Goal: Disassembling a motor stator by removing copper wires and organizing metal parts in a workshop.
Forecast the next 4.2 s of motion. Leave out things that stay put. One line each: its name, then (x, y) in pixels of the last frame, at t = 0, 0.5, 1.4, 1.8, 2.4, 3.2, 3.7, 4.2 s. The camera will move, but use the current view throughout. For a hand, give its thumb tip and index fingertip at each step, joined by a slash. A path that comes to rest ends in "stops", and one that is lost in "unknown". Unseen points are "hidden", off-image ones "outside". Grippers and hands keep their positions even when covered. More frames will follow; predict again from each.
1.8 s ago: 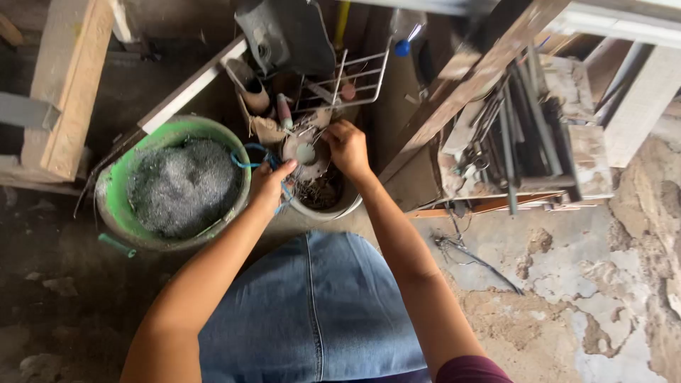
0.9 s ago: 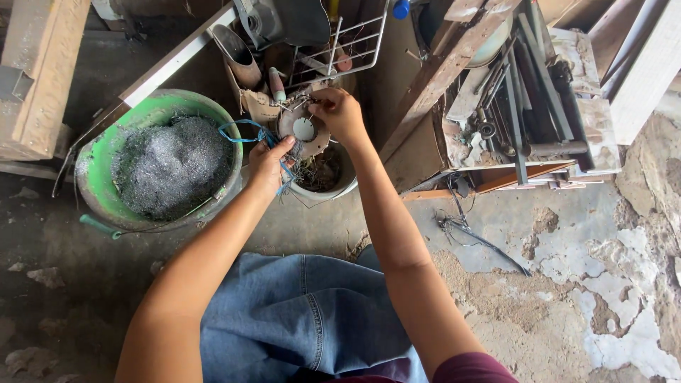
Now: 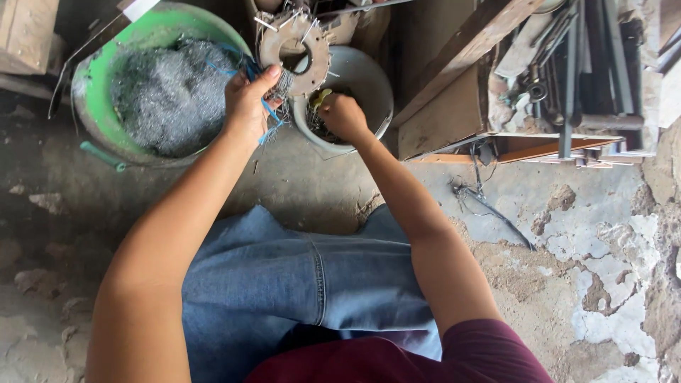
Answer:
metal stator ring with blue cord: (295, 55) (298, 148) (300, 194) (300, 209) (280, 173) (310, 114) outside (302, 27)
left hand: (275, 67)/(265, 68) (297, 149)/(281, 145) (246, 191)/(244, 183) (298, 209)/(288, 202) (282, 173)/(269, 167) (287, 118)/(290, 112) (285, 24)/(284, 10) (279, 50)/(280, 44)
right hand: (321, 109)/(322, 109) (343, 109)/(343, 107) (340, 130)/(340, 131) (335, 130)/(334, 131) (352, 106)/(352, 108) (367, 35)/(361, 41) outside (356, 39)/(353, 28)

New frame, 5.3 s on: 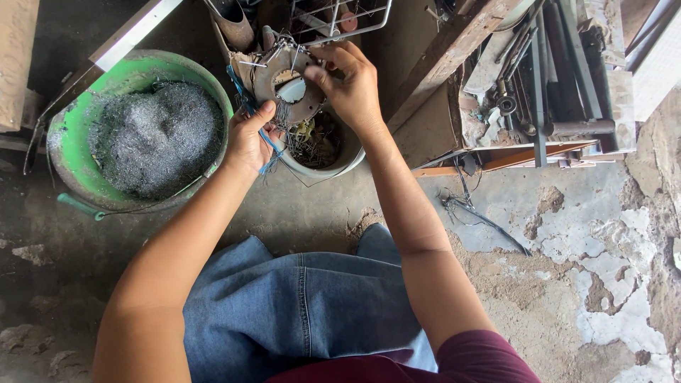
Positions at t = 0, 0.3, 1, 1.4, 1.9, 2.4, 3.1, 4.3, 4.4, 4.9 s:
metal stator ring with blue cord: (289, 86) (293, 89) (289, 95) (290, 96) (273, 92) (272, 92) (277, 89) (309, 115) (307, 114) (298, 105)
left hand: (270, 105)/(267, 103) (275, 106)/(271, 106) (268, 111)/(277, 109) (271, 109)/(279, 109) (258, 109)/(266, 113) (259, 107)/(264, 112) (271, 107)/(263, 103) (299, 123)/(289, 113) (298, 121)/(288, 112) (284, 116)/(277, 103)
right hand: (305, 74)/(313, 47) (318, 62)/(325, 59) (339, 66)/(336, 68) (326, 81)/(325, 81) (326, 103)/(327, 87) (306, 104)/(311, 100) (296, 118)/(306, 116) (308, 94)/(311, 86) (305, 95)/(311, 85) (351, 60)/(354, 53)

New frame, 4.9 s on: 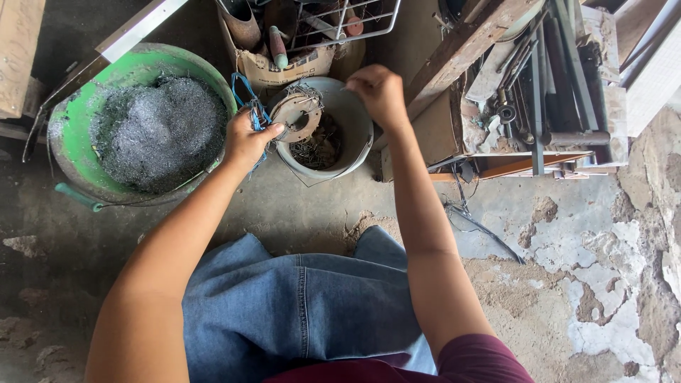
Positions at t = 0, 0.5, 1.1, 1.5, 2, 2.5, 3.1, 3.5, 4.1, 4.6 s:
metal stator ring with blue cord: (297, 117) (305, 119) (305, 118) (304, 115) (304, 116) (304, 124) (311, 142) (312, 141) (301, 131) (304, 133)
left hand: (282, 126)/(276, 113) (290, 126)/(284, 112) (290, 124)/(284, 114) (288, 122)/(283, 113) (289, 124)/(284, 113) (286, 133)/(281, 119) (293, 148)/(287, 133) (293, 147)/(289, 130) (285, 140)/(281, 127) (288, 141)/(282, 130)
right hand: (353, 78)/(356, 72) (309, 103)/(305, 87) (318, 122)/(305, 80) (313, 95)/(308, 77) (314, 93)/(309, 80) (354, 69)/(354, 64) (339, 98)/(339, 105) (331, 111)/(329, 110) (318, 125)/(316, 100) (328, 107)/(321, 97)

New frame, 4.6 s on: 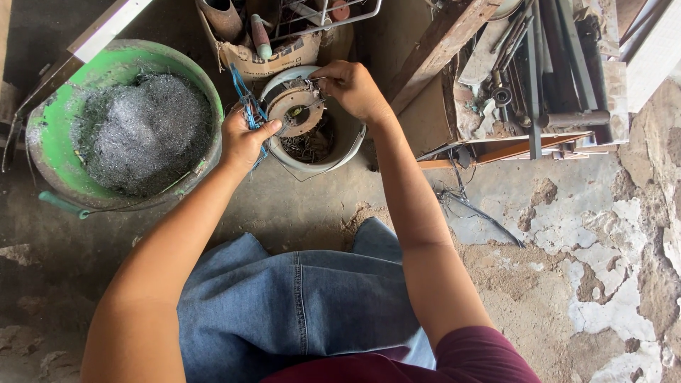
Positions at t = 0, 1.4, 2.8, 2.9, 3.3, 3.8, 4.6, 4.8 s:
metal stator ring with blue cord: (296, 112) (286, 110) (287, 100) (287, 101) (286, 97) (290, 98) (296, 99) (297, 100)
left hand: (279, 121)/(273, 110) (267, 121)/(261, 115) (267, 110)/(260, 106) (268, 111)/(261, 105) (267, 107)/(261, 104) (268, 108)/(264, 107) stops
right hand: (319, 83)/(312, 72) (363, 70)/(361, 69) (310, 73)/(309, 68) (319, 65)/(319, 61) (325, 74)/(320, 56) (312, 81)/(308, 63) (322, 69)/(319, 65) (340, 57)/(340, 59)

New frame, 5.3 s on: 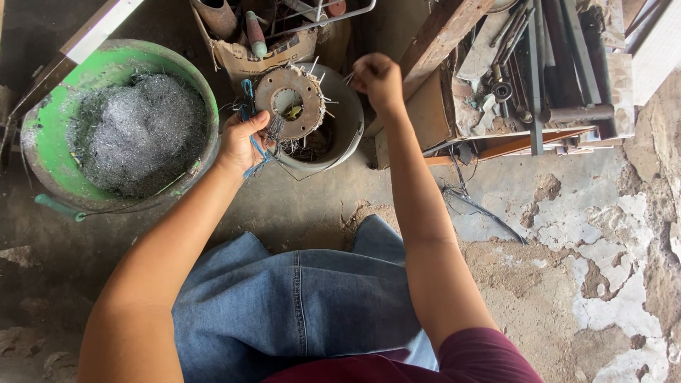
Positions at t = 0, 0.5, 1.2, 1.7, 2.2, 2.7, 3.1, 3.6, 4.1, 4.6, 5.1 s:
right hand: (360, 60)/(359, 60) (313, 81)/(305, 65) (306, 64)/(309, 65) (320, 61)/(318, 48) (304, 68)/(303, 59) (320, 63)/(328, 66) (338, 65)/(334, 61) (314, 90)/(309, 67) (318, 90)/(311, 71) (319, 90)/(317, 84) (334, 79)/(327, 75)

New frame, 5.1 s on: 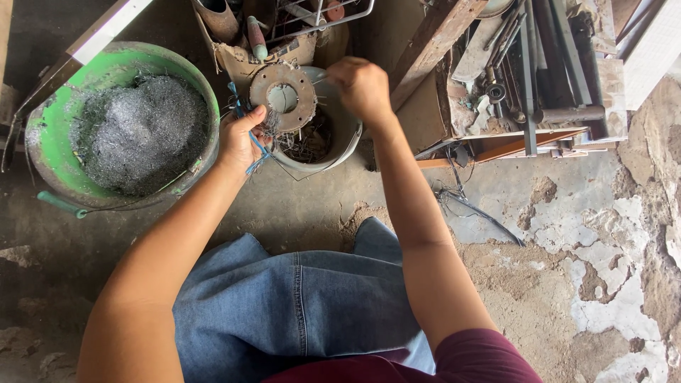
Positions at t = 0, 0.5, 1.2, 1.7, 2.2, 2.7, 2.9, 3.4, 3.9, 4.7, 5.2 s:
metal stator ring with blue cord: (282, 98) (276, 96) (267, 84) (271, 81) (271, 82) (287, 93) (294, 95) stops
short metal wire piece: hidden hidden hidden hidden hidden hidden hidden (319, 72) (357, 52) hidden hidden
short metal wire piece: hidden hidden hidden hidden hidden hidden hidden hidden hidden (318, 80) (364, 61)
left hand: (261, 108)/(259, 112) (252, 106)/(258, 112) (245, 97)/(253, 101) (251, 95)/(260, 95) (245, 95)/(261, 85) (261, 104)/(258, 99) (269, 105)/(263, 100) (269, 102)/(267, 101) (260, 100)/(258, 94) (266, 103)/(265, 96) (268, 101)/(265, 84)
right hand: (333, 79)/(327, 76) (341, 101)/(325, 69) (332, 101)/(334, 95) (284, 121)/(285, 129) (323, 108)/(332, 114) (333, 59)/(330, 51) (326, 60)/(323, 48) (332, 76)/(326, 71) (362, 52)/(361, 53) (323, 80)/(326, 78) (376, 44)/(378, 47)

